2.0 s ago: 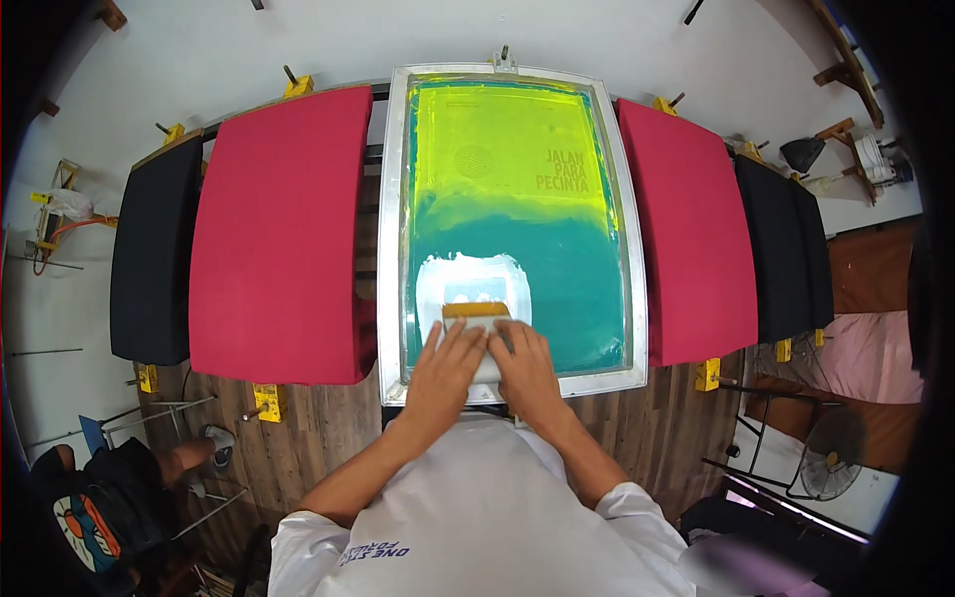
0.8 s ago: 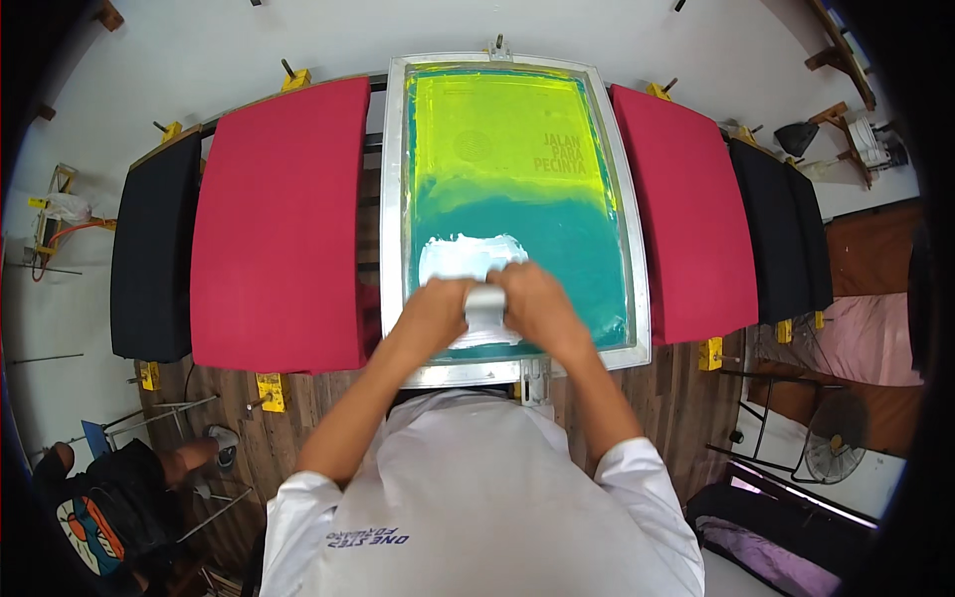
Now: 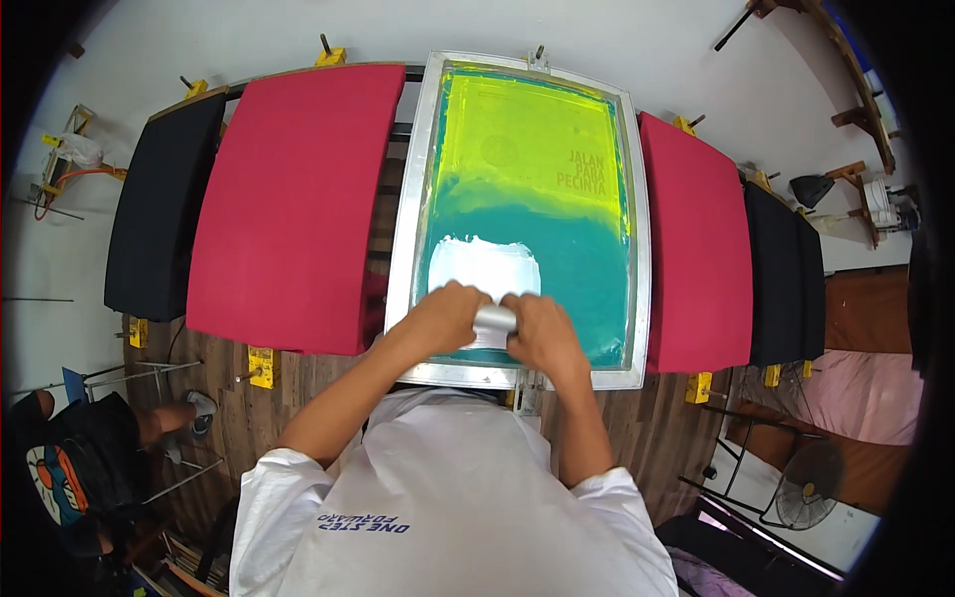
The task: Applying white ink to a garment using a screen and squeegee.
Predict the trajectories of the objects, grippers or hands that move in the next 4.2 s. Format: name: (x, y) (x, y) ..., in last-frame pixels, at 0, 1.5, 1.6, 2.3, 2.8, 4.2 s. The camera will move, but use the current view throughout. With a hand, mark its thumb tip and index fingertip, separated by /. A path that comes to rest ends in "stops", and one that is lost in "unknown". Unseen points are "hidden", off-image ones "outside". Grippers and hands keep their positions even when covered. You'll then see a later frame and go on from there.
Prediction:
squeegee with metal handle and amber blade: (494, 318) (494, 303) (494, 279) (484, 310) (480, 353) (486, 321)
left hand: (466, 328)/(485, 315) (461, 315)/(488, 288) (466, 283)/(488, 267) (455, 318)/(480, 298) (446, 364)/(475, 338) (452, 335)/(482, 302)
right hand: (518, 332)/(507, 310) (520, 317)/(504, 290) (520, 289)/(507, 266) (512, 329)/(500, 303) (508, 374)/(493, 340) (511, 335)/(496, 308)

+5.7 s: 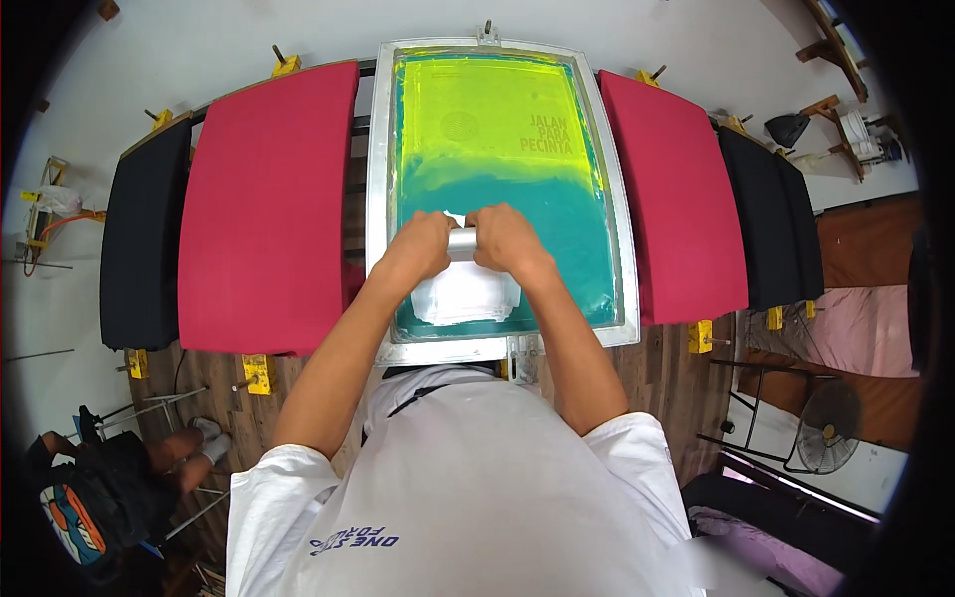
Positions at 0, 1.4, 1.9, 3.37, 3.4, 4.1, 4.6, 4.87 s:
squeegee with metal handle and amber blade: (463, 239) (469, 324) (475, 326) (465, 301) (468, 309) (462, 213) (469, 223) (470, 241)
left hand: (434, 253)/(454, 234) (440, 336)/(463, 304) (452, 333)/(467, 307) (443, 314)/(461, 288) (443, 321)/(461, 295) (440, 232)/(447, 215) (442, 242)/(456, 228) (442, 263)/(458, 246)
right hand: (484, 251)/(471, 235) (491, 331)/(477, 309) (500, 328)/(483, 306) (490, 315)/(475, 293) (490, 322)/(475, 299) (487, 228)/(467, 209) (494, 237)/(478, 218) (494, 255)/(480, 239)

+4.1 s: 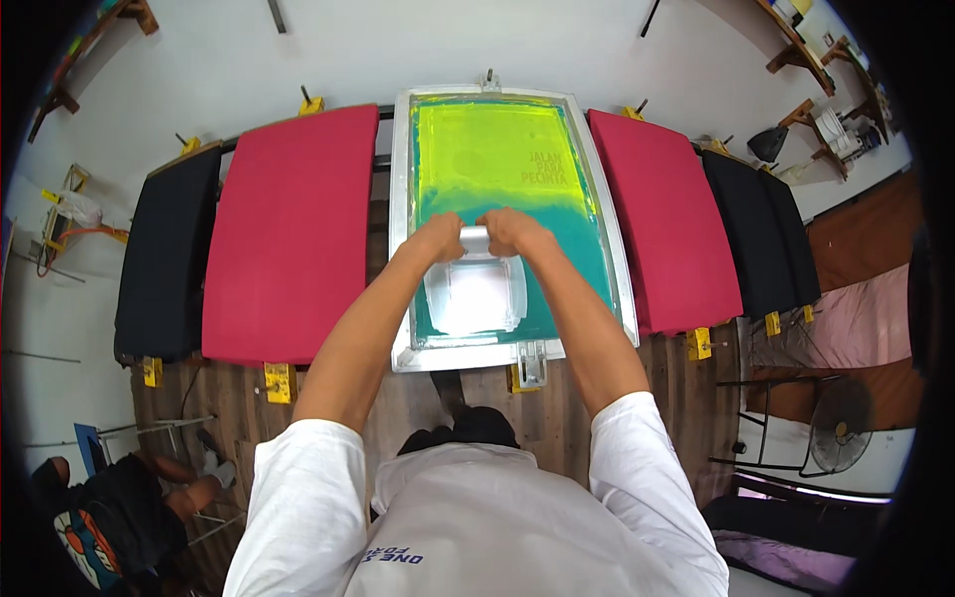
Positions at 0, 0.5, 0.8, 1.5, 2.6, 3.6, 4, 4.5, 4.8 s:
squeegee with metal handle and amber blade: (475, 237) (480, 246) (482, 262) (495, 304) (485, 344) stops
left hand: (455, 253)/(461, 240) (457, 263)/(469, 251) (458, 281)/(471, 267) (470, 320)/(476, 301) (451, 369)/(474, 330) (446, 374)/(470, 331) stops
right hand: (497, 250)/(478, 234) (503, 258)/(488, 242) (504, 274)/(490, 260) (514, 318)/(504, 284) (532, 375)/(535, 396) (528, 384)/(533, 405) stops

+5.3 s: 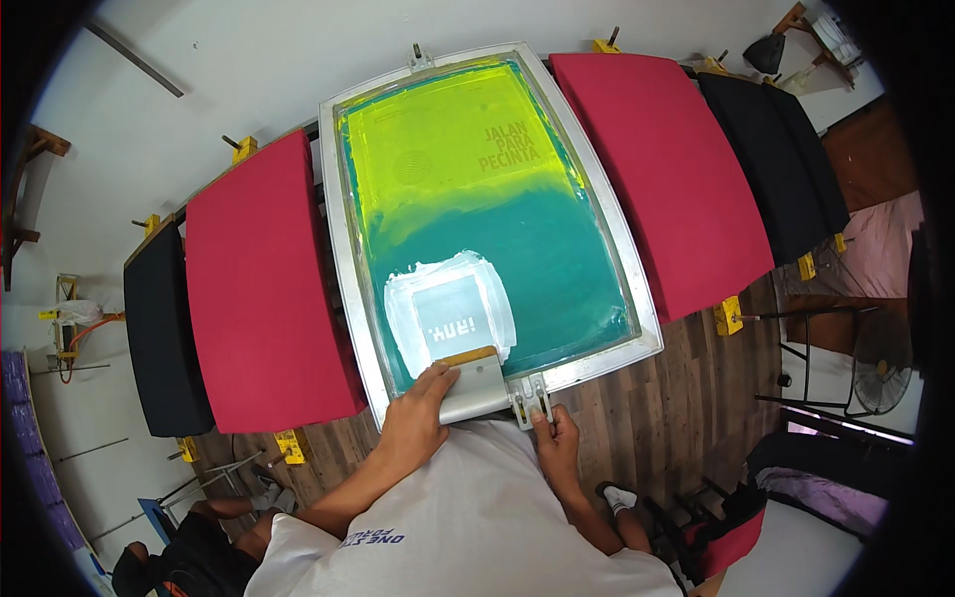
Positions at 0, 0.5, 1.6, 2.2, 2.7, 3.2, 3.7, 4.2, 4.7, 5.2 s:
squeegee with metal handle and amber blade: (470, 385) (471, 384) (473, 382) (478, 377) (470, 375) (442, 292) (473, 366) (459, 331) (451, 304) (465, 364)
left hand: (437, 419)/(453, 371) (438, 418)/(454, 369) (441, 413)/(456, 366) (445, 404)/(458, 364) (447, 393)/(462, 355) (426, 313)/(441, 293) (447, 381)/(461, 349) (435, 351)/(447, 319) (429, 327)/(447, 302) (439, 391)/(454, 351)
right hand: (534, 412)/(544, 432) (533, 411)/(545, 431) (537, 409)/(539, 421) (543, 407)/(542, 420) (487, 388)/(473, 357) (468, 298)/(453, 288) (501, 367)/(472, 346) (490, 342)/(465, 316) (481, 308)/(457, 293) (497, 376)/(470, 351)

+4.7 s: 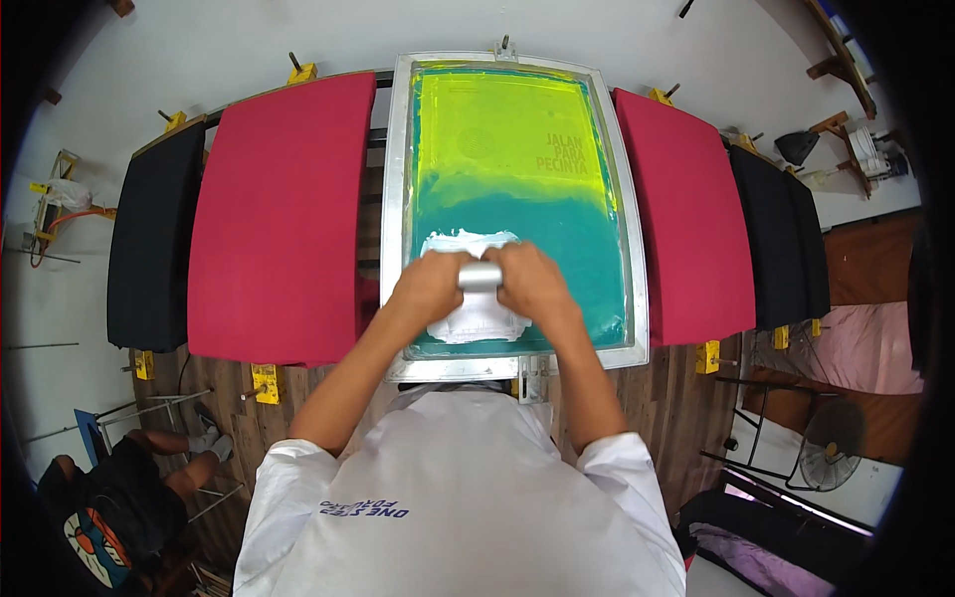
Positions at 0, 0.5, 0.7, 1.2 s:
squeegee with metal handle and amber blade: (480, 275) (480, 334) (481, 331) (479, 307)
left hand: (454, 290)/(477, 272) (447, 356)/(473, 319) (449, 341)/(476, 310) (449, 320)/(471, 290)
right hand: (507, 286)/(488, 266) (506, 354)/(488, 323) (508, 333)/(488, 312) (507, 326)/(489, 294)

